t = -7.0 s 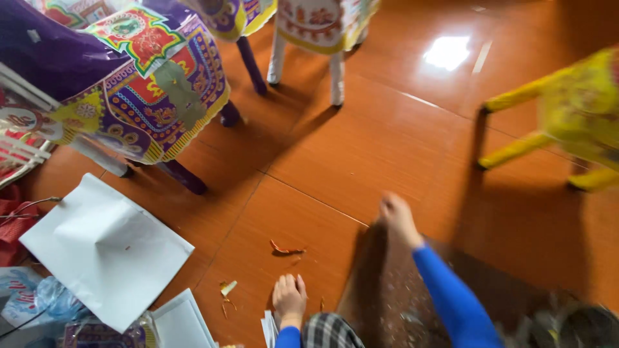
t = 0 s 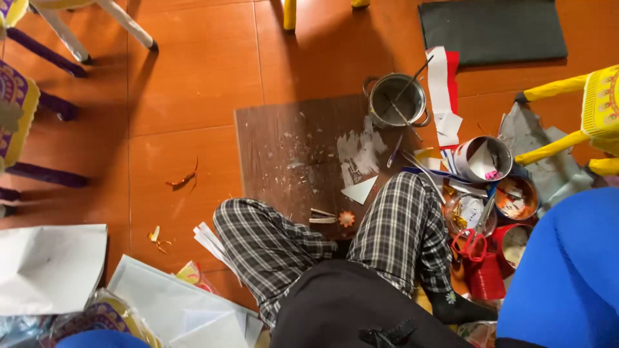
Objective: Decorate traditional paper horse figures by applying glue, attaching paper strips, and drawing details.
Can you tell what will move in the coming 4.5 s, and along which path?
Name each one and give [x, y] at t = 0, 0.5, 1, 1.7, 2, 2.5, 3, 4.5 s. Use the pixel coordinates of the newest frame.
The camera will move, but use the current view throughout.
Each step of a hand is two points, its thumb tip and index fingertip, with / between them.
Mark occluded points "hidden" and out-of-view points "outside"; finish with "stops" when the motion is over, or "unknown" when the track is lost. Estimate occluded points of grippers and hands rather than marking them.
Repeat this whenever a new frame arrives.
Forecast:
yellow paper horse: [290, 14] [290, 14] [290, 14] outside outside [299, 59] [287, 79] [294, 78]
long glue stick applicator: [400, 115] [400, 115] [400, 115] [400, 115] [400, 115] [400, 115] [373, 108] [414, 87]

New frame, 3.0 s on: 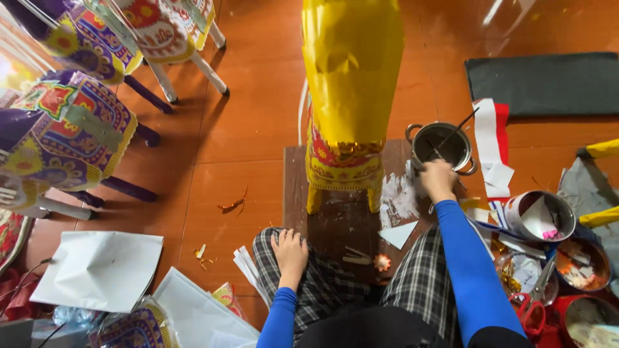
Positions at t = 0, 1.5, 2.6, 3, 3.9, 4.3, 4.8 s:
yellow paper horse: [348, 121] [359, 120] [373, 110] [380, 106] [377, 104] [366, 105] [355, 110]
long glue stick applicator: [435, 154] [502, 133] [523, 72] [464, 108] [463, 178] [578, 141] [509, 167]
left hand: [306, 237]/[300, 232] [366, 146]/[358, 105] [378, 140]/[365, 95] [387, 140]/[374, 93] [378, 166]/[383, 131] [365, 158]/[376, 119] [360, 140]/[367, 109]
right hand: [417, 174]/[420, 168] [503, 152]/[496, 135] [550, 59]/[528, 64] [539, 69]/[540, 80] [481, 124]/[473, 148] outside [505, 178]/[503, 167]

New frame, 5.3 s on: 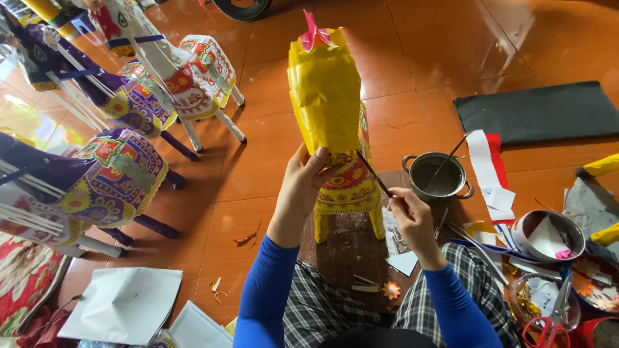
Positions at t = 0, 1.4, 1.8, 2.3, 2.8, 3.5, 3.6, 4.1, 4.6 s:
yellow paper horse: [339, 145] [336, 135] [335, 140] [367, 147] [370, 142] [369, 145] [363, 145] [342, 138] [329, 147]
long glue stick applicator: [381, 185] [432, 171] [429, 188] [420, 181] [219, 43] [216, 55] [190, 82] [359, 83] [358, 94]
left hand: [323, 148]/[327, 135] [313, 154]/[301, 126] [311, 171]/[303, 129] [305, 235]/[300, 233] [325, 232]/[316, 221] [325, 231]/[318, 220] [323, 235]/[313, 217] [302, 228]/[302, 224] [321, 152]/[306, 122]
right hand: [392, 202]/[386, 193] [436, 187]/[437, 181] [440, 202]/[441, 203] [437, 185]/[434, 190] [323, 26]/[306, 26] [277, 75]/[280, 75] [283, 65]/[280, 73] [432, 88]/[424, 78] [416, 101]/[405, 91]

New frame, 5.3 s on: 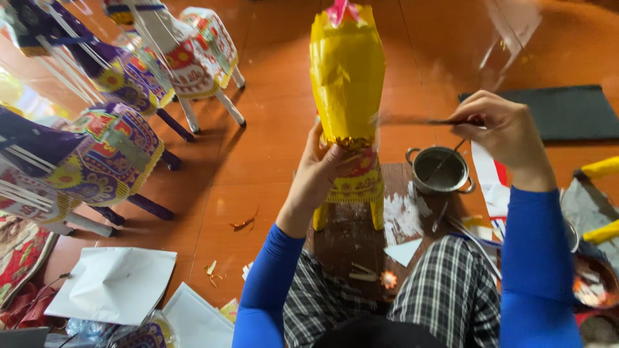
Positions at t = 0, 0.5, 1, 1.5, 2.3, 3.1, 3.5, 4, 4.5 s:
long glue stick applicator: [435, 122] [444, 177] [436, 183] stops
blue serrated paper strip: hidden hidden [493, 239] [440, 229] [389, 221] [394, 168] [375, 135] [353, 137] [341, 140]
left hand: [338, 146]/[332, 116] [320, 213]/[319, 217] [324, 246]/[331, 245] [370, 249]/[369, 233] [322, 254]/[331, 230] [213, 187]/[225, 188] [199, 143]/[212, 144] [263, 128]/[268, 131] [313, 107]/[313, 106]
right hand: [451, 134]/[453, 123] [443, 195]/[442, 182] [448, 218]/[443, 214] [399, 234]/[396, 225] [453, 209]/[455, 189] [569, 146]/[580, 141] [541, 120]/[546, 117] [454, 115]/[455, 111] [371, 93]/[370, 97]

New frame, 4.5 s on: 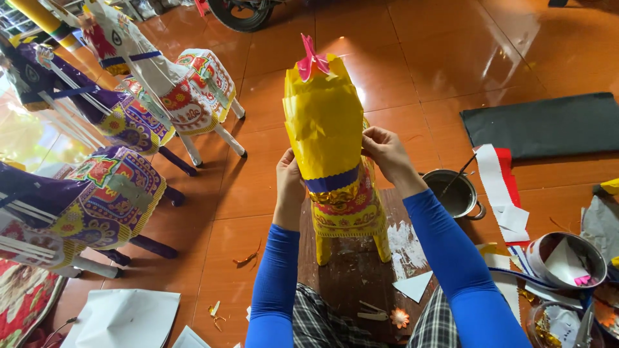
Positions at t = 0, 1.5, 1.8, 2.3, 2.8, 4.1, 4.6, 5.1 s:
blue serrated paper strip: [332, 182] [345, 169] [330, 172] [329, 179] stops
thin white paper strips: [255, 320] [255, 320] [255, 320] [255, 320] [255, 320] [256, 338] [256, 336] [260, 281]
left hand: [303, 150]/[303, 149] [294, 144]/[308, 140] [293, 158]/[303, 140] [267, 162]/[287, 145] [222, 328]/[222, 326] [245, 315]/[244, 318] [250, 320]/[247, 323] [288, 292]/[281, 283]
right hand: [358, 134]/[357, 138] [373, 148]/[369, 131] [363, 144]/[346, 123] [381, 151]/[357, 134] [459, 265]/[453, 263] [463, 265]/[461, 262] [459, 265]/[456, 261] [322, 299]/[313, 286]

